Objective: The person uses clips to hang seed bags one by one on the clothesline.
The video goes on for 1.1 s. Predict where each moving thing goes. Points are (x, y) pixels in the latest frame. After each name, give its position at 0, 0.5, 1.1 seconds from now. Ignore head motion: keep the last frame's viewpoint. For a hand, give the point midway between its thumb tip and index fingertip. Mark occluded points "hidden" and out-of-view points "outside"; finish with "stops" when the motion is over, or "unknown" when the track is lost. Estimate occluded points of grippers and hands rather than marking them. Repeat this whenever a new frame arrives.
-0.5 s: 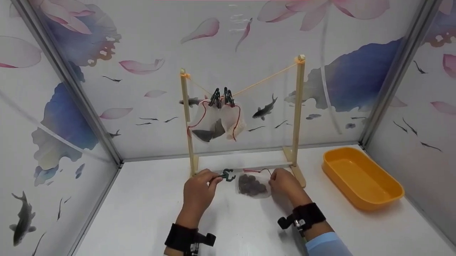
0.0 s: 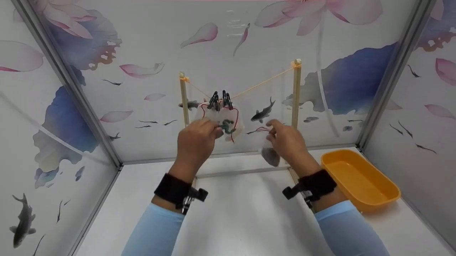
dark green clip: (227, 127) (238, 93) hidden
mesh seed bag with red drawstring: (269, 151) (252, 122) hidden
left hand: (223, 129) (233, 92) unknown
right hand: (269, 133) (260, 100) unknown

